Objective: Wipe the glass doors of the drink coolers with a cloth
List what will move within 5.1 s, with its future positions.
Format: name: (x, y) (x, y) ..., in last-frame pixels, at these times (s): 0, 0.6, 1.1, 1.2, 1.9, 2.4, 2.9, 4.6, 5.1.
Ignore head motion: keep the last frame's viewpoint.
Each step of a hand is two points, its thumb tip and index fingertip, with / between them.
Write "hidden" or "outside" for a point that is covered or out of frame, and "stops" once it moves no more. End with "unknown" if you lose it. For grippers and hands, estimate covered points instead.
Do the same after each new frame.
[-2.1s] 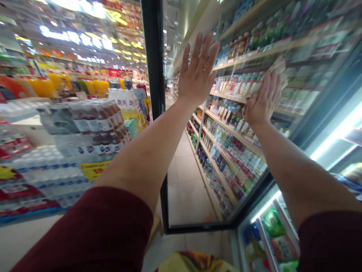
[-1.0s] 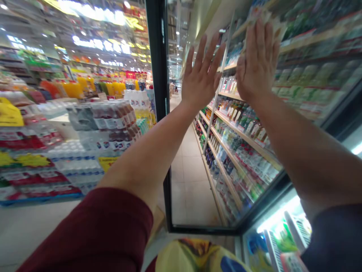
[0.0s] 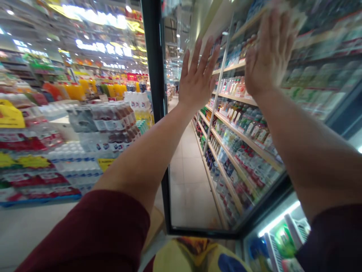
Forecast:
beige patterned cloth: (280, 34) (316, 51) (315, 83) (300, 83) (269, 81) (251, 63) (254, 80) (280, 143) (283, 134)
right hand: (253, 49)/(267, 20) (294, 52)/(312, 32) (292, 85)/(312, 66) (275, 96)/(292, 74) (246, 93)/(255, 70) (230, 78)/(240, 55) (238, 92)/(247, 71) (264, 150)/(276, 138) (260, 152)/(273, 138)

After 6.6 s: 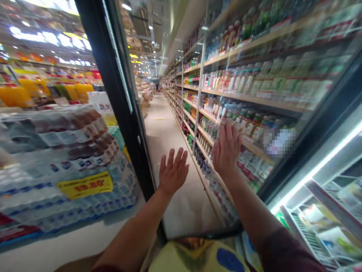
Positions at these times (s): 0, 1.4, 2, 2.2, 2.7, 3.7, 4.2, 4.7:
beige patterned cloth: (231, 134) (241, 162) (263, 151) (258, 164) (238, 157) (219, 161) (219, 165) (252, 167)
left hand: (187, 165)/(186, 153) (186, 164)/(186, 153) (186, 162)/(186, 151) (186, 162)/(185, 151) (187, 165)/(186, 151) (190, 166)/(187, 153) (200, 165)/(202, 152) (204, 161)/(206, 148)
right hand: (213, 148)/(219, 131) (228, 167)/(235, 155) (248, 156)/(261, 144) (249, 165)/(260, 155) (223, 162)/(232, 149) (206, 168)/(205, 155) (206, 170)/(206, 158) (241, 167)/(253, 156)

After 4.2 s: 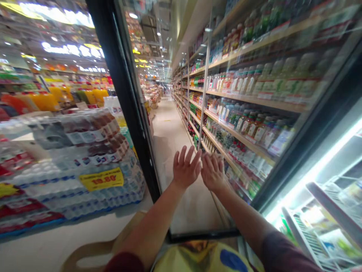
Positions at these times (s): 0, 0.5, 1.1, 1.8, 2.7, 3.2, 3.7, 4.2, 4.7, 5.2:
beige patterned cloth: (215, 162) (247, 166) (229, 163) (234, 147) (273, 161) (235, 153) (229, 140) (233, 144) (240, 155) (247, 160)
right hand: (203, 167)/(203, 156) (237, 166)/(248, 155) (218, 165)/(224, 154) (219, 156)/(222, 144) (261, 161)/(277, 153) (220, 160)/(226, 147) (214, 152)/(218, 138) (218, 153)/(222, 139) (226, 163)/(229, 151) (234, 165)/(242, 154)

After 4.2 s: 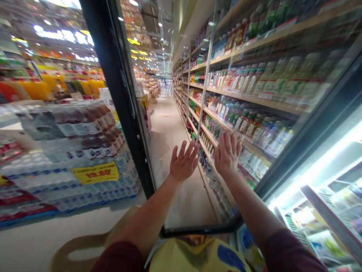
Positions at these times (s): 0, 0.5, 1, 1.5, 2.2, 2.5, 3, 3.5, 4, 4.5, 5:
beige patterned cloth: (231, 144) (237, 155) (244, 161) (241, 158) (236, 153) (222, 161) (222, 159) (223, 154) (252, 151) (263, 157) (265, 156)
right hand: (216, 152)/(220, 139) (223, 162)/(226, 151) (230, 165)/(240, 155) unknown

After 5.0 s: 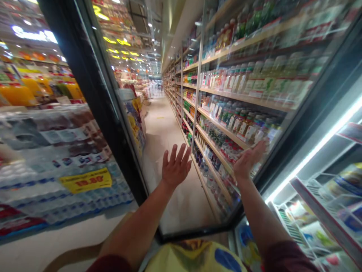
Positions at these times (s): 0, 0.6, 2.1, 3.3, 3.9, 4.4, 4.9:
beige patterned cloth: (256, 153) (219, 149) (212, 166) (252, 167) (193, 151) (172, 162) (145, 156)
left hand: (190, 161)/(190, 149) (190, 161)/(190, 149) (191, 162)/(191, 150) (191, 163)/(192, 151) (188, 173)/(186, 158) (177, 172)/(176, 159) (163, 166)/(150, 152)
right hand: (246, 156)/(260, 146) (204, 158)/(209, 145) (201, 170)/(203, 157) (243, 168)/(257, 158) (192, 170)/(194, 150) (199, 166)/(208, 154) (192, 165)/(200, 151)

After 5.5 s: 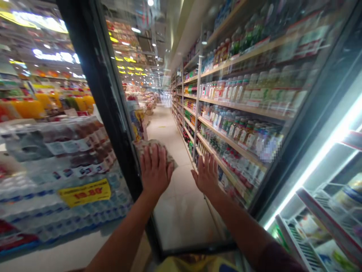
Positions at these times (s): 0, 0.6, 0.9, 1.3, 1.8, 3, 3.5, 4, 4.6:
beige patterned cloth: (155, 156) (162, 156) (165, 165) (168, 169) (187, 160) (180, 170) (183, 146) (172, 129) (162, 152)
left hand: (172, 164)/(163, 150) (176, 163)/(170, 150) (177, 172)/(174, 160) (180, 176)/(178, 164) (196, 169)/(197, 157) (187, 178)/(189, 166) (194, 158)/(195, 145) (185, 141)/(187, 125) (174, 160)/(170, 146)
right hand: (193, 170)/(199, 156) (192, 169)/(199, 155) (192, 170)/(200, 156) (198, 175)/(200, 162) (201, 177)/(201, 166) (205, 175)/(201, 165) stops

